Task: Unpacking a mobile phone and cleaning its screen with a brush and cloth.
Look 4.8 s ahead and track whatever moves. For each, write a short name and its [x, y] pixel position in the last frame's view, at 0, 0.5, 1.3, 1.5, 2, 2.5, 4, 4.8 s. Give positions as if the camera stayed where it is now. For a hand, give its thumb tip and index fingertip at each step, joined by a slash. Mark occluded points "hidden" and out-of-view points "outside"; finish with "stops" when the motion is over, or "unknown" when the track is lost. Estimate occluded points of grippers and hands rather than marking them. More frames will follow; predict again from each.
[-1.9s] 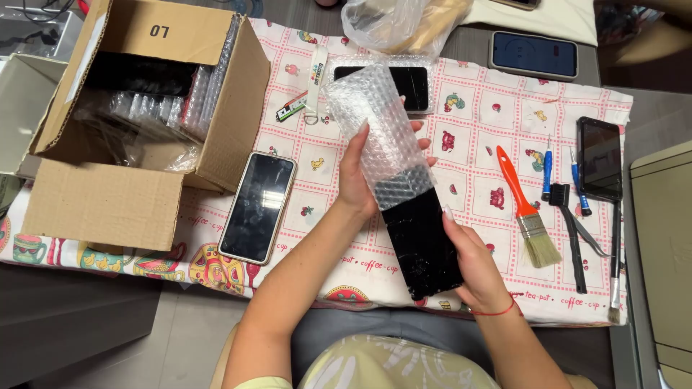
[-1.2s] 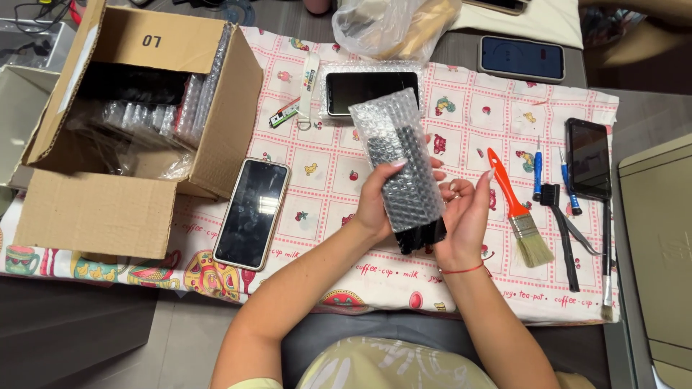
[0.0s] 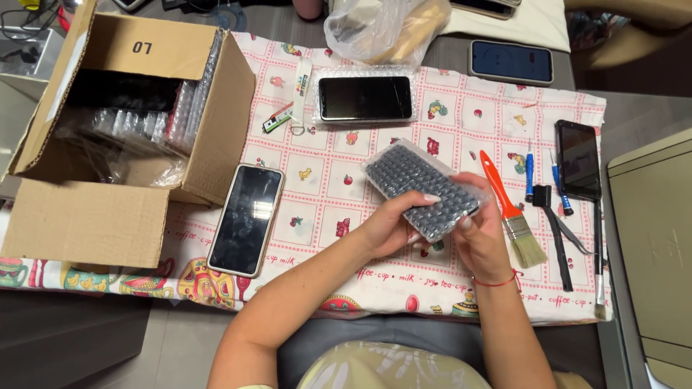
bubble wrap sleeve: [426, 190] [434, 178] [438, 157] [469, 156] [484, 106] [466, 106] stops
black phone screen panel: [425, 191] [431, 179] [435, 159] [466, 158] [484, 106] [466, 106] stops
black smartphone: [364, 98] [364, 98] [364, 98] [364, 98] [364, 98] [364, 98] [416, 211] [415, 216]
left hand: [435, 189]/[438, 214] [443, 195]/[443, 227] [451, 212]/[447, 215] [448, 209]/[452, 210] [449, 211]/[453, 217] [447, 204]/[453, 212] [414, 165]/[409, 167] [401, 176]/[390, 188]
right hand: [461, 218]/[457, 174] [447, 213]/[465, 186] [460, 197]/[455, 211] [499, 176]/[498, 190] [526, 93]/[533, 103] [441, 67]/[447, 64] [418, 248]/[445, 226] [409, 243]/[422, 213]

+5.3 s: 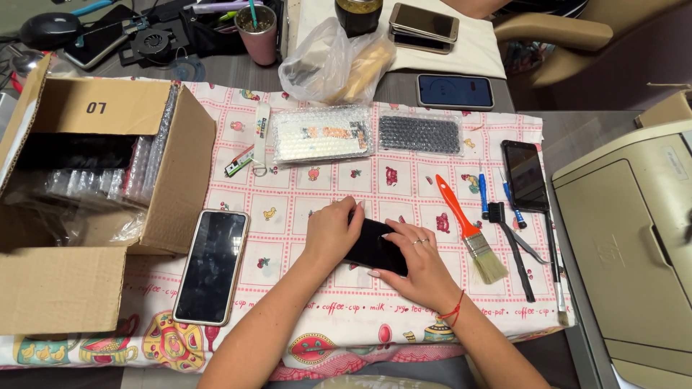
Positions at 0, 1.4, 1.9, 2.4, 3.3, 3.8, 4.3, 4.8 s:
orange-handled paintbrush: [469, 230] [469, 230] [481, 214] [438, 233] [383, 277] [396, 252] [402, 288] [458, 260]
left hand: [361, 205]/[354, 219] [349, 271]/[355, 218] [348, 273]/[350, 223] [348, 279]/[350, 224] [340, 281]/[342, 230] stops
right hand: [374, 272]/[384, 239] [441, 233]/[454, 219] [474, 226]/[485, 208] [416, 225]/[417, 229] [354, 271]/[339, 252] [379, 245]/[367, 217] [378, 279]/[367, 259] [433, 251]/[432, 229]

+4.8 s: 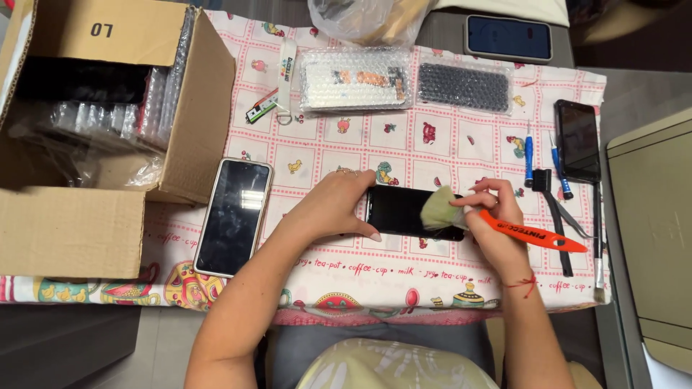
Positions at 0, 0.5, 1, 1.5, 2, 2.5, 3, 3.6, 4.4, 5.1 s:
black smartphone: [415, 212] [419, 210] [421, 212] [429, 221] [431, 221] [426, 222] [424, 226] [426, 230] [431, 220] [434, 222]
orange-handled paintbrush: [501, 226] [538, 242] [535, 240] [510, 227] [467, 253] [487, 235] [477, 220] [471, 215] [476, 240] [463, 256]
left hand: [374, 240]/[374, 188] [378, 239]/[380, 198] [382, 246]/[394, 187] [410, 280]/[413, 203] [410, 276]/[411, 205] [401, 276]/[409, 202] [411, 240]/[403, 182] [402, 280]/[421, 211] [406, 267]/[414, 211] [413, 270]/[405, 212]
right hand: [472, 215]/[474, 191] [503, 229]/[494, 203] [501, 205]/[493, 201] [472, 203]/[472, 195] [430, 230]/[430, 221] [450, 216]/[447, 213] [448, 200]/[447, 197] [444, 196]/[444, 195] [445, 215]/[440, 217] [423, 231]/[436, 221]

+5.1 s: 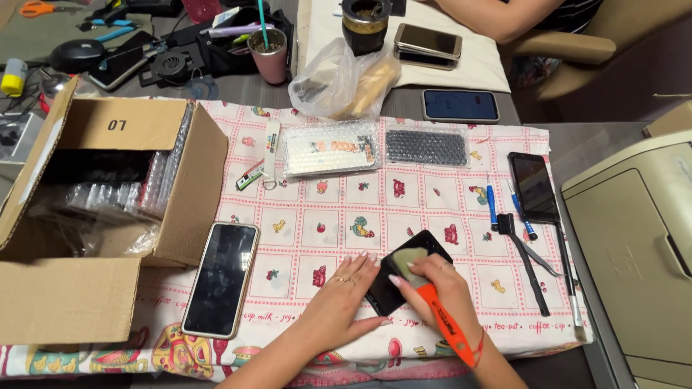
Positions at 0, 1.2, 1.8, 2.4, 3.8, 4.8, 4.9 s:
orange-handled paintbrush: [435, 305] [435, 303] [447, 269] [440, 277] [463, 291] [425, 345] [432, 339]
right hand: [396, 283]/[409, 272] [407, 281]/[404, 282] [422, 245]/[419, 247] [412, 260]/[405, 258] [440, 262]/[434, 257] [403, 316]/[397, 313] [408, 310]/[403, 311]

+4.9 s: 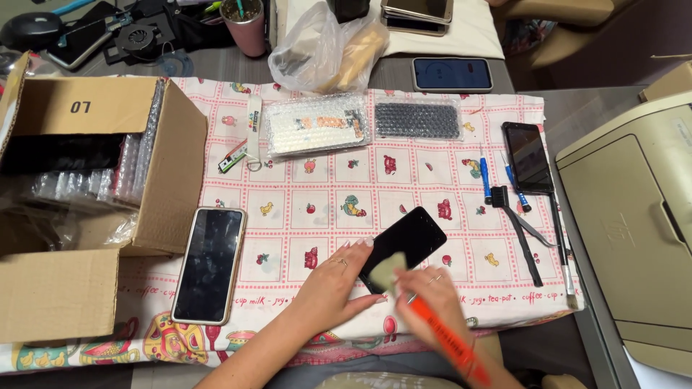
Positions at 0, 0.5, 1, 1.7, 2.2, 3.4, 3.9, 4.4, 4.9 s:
orange-handled paintbrush: [427, 316] [420, 324] [422, 295] [427, 290] [400, 302] [398, 292] [452, 235] [428, 274] [399, 319]
left hand: [381, 298]/[372, 248] [380, 298]/[373, 247] [383, 301]/[371, 247] [382, 302]/[370, 248] [367, 292]/[365, 239] [375, 295]/[360, 239] [383, 296]/[361, 236] [382, 295]/[365, 242] [369, 297]/[366, 245]
right hand: [402, 288]/[397, 290] [391, 298]/[388, 294] [400, 268]/[395, 261] [393, 280]/[391, 269] [363, 292]/[360, 282] [375, 270]/[374, 258] [430, 223]/[425, 220] [400, 261]/[397, 257] [369, 297]/[367, 289]

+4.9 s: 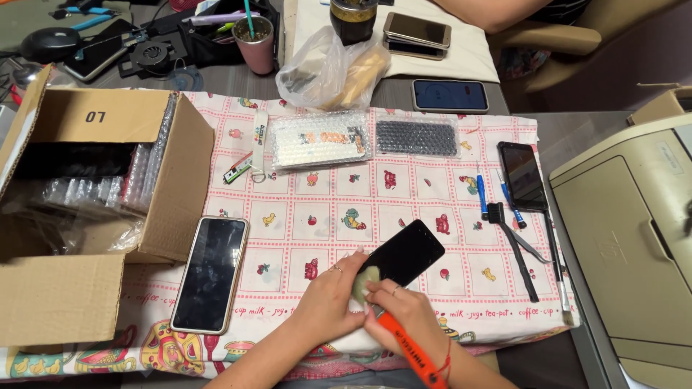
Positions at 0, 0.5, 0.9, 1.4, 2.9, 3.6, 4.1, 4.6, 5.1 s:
black smartphone: [399, 261] [402, 254] [397, 266] [396, 261] [397, 256] [394, 253] [395, 254] [395, 255] [382, 257]
orange-handled paintbrush: [398, 332] [405, 302] [440, 263] [456, 263] [432, 348] [413, 314] [419, 295] [452, 286] [511, 279]
left hand: [368, 309]/[366, 257] [379, 309]/[365, 256] [381, 309]/[366, 257] [379, 307]/[368, 253] [382, 310]/[367, 257] [375, 305]/[367, 248] [377, 304]/[368, 250] [378, 302]/[370, 251] [358, 299]/[345, 232]
right hand: [369, 309]/[366, 301] [384, 279]/[382, 271] [420, 246]/[417, 243] [432, 248]/[428, 248] [406, 319]/[402, 316] [380, 296]/[377, 298] [389, 280]/[387, 277] [425, 271]/[422, 271] [471, 249]/[469, 247]

